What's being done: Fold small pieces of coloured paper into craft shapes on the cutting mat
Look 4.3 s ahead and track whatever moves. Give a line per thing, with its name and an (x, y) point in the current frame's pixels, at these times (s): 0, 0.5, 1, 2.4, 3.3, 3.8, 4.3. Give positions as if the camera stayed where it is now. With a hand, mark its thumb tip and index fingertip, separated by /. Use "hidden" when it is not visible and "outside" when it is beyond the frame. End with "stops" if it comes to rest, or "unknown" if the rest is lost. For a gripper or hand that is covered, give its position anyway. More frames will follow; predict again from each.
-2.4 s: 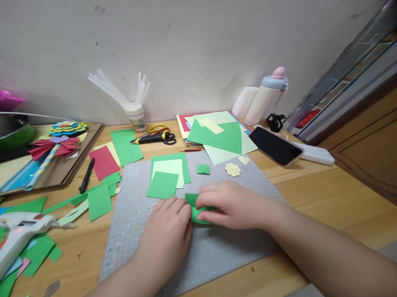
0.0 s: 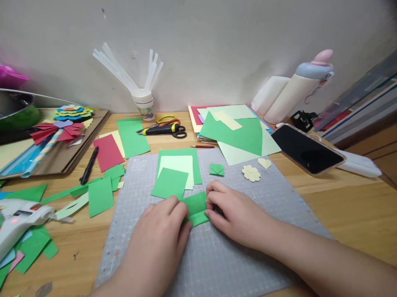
green folded origami paper: (195, 210) (193, 209) (193, 209) (195, 208) (195, 212) (197, 207) (204, 222)
left hand: (186, 221)/(186, 226) (186, 256)/(201, 228) (197, 253)/(202, 226) (196, 255)/(203, 224) unknown
right hand: (210, 210)/(212, 213) (211, 211)/(212, 214) (212, 210)/(212, 214) (215, 242)/(201, 225) (222, 233)/(224, 240) (208, 214)/(212, 215) (207, 211)/(205, 217)

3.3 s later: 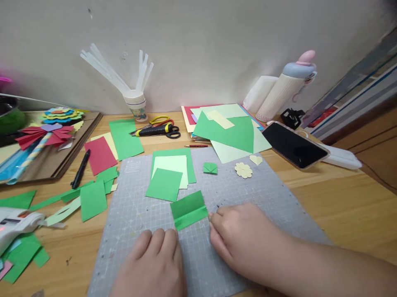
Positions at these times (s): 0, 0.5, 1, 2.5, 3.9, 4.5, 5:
green folded origami paper: (189, 211) (191, 206) (197, 220) (188, 216) (186, 213) stops
right hand: (215, 229)/(218, 236) (201, 212)/(206, 213) (199, 209)/(198, 215) (204, 228)/(204, 235) (196, 214)/(198, 217) stops

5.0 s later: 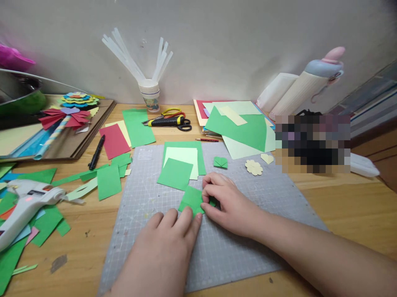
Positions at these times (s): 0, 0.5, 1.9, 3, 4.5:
left hand: (183, 249)/(200, 216) (181, 252)/(198, 222) (189, 244)/(199, 230) (185, 244)/(201, 218) (181, 245)/(193, 236)
right hand: (206, 204)/(208, 205) (206, 203)/(207, 205) (206, 203)/(207, 205) (210, 225)/(202, 222) (213, 215)/(208, 216)

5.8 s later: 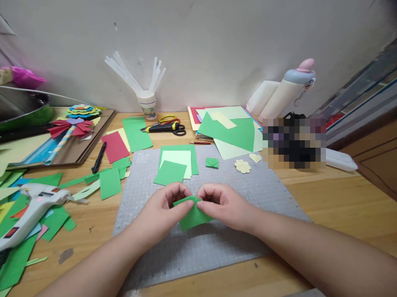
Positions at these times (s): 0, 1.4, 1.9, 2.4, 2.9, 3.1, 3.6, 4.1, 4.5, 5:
green folded origami paper: (193, 213) (191, 204) (196, 190) (193, 184) (192, 180) (192, 184) (190, 187) (185, 194) (184, 195) (188, 198)
left hand: (194, 201)/(191, 203) (188, 196)/(186, 201) (187, 202)/(195, 203) (186, 200)/(194, 201) (188, 198)/(197, 200) (193, 198)/(189, 201) (195, 193)/(181, 193) (196, 194)/(192, 200) (195, 193)/(192, 197) (196, 191)/(195, 203)
right hand: (197, 206)/(201, 208) (227, 151)/(229, 147) (197, 191)/(199, 211) (196, 193)/(203, 205) (196, 189)/(203, 203) (196, 192)/(204, 205) (195, 199)/(202, 210) (196, 198)/(200, 205) (192, 195)/(199, 204) (194, 194)/(200, 199)

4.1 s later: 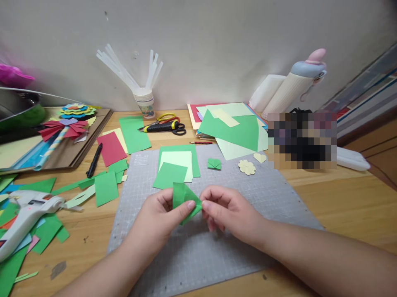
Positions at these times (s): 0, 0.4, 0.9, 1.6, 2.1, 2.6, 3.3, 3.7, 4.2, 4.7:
green folded origami paper: (186, 202) (185, 203) (190, 207) (190, 210) (189, 205) (191, 201) (195, 198) (196, 200) (196, 202) (193, 208)
left hand: (198, 202)/(194, 208) (198, 201)/(194, 205) (198, 199)/(198, 213) (198, 201)/(197, 215) (199, 204)/(195, 208) (193, 201)/(188, 187) (196, 203)/(188, 211) (196, 204)/(184, 211) (197, 205)/(184, 211) (200, 211)/(192, 187)
right hand: (198, 206)/(203, 213) (194, 203)/(201, 212) (196, 203)/(203, 207) (195, 209)/(205, 209) (193, 215)/(200, 216) (193, 215)/(198, 224) (193, 210)/(198, 222) (195, 206)/(201, 226) (194, 209)/(203, 234) (197, 222)/(204, 237)

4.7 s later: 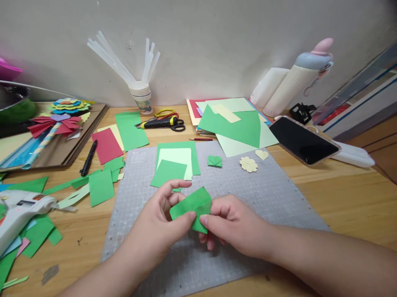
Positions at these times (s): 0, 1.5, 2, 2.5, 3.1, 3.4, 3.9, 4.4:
green folded origami paper: (193, 209) (191, 214) (197, 220) (193, 210) (188, 205) (187, 205) (186, 200) (186, 200)
left hand: (200, 212)/(192, 185) (200, 214)/(191, 208) (204, 222)/(200, 207) (197, 211)/(192, 195) (190, 203)/(184, 189) (189, 200)/(182, 187) (189, 200)/(180, 187) (191, 197)/(181, 184)
right hand: (197, 223)/(205, 239) (199, 201)/(207, 209) (203, 208)/(210, 217) (202, 202)/(210, 211) (200, 204)/(208, 210) (199, 205)/(207, 211) (200, 202)/(209, 210) (201, 197)/(208, 205)

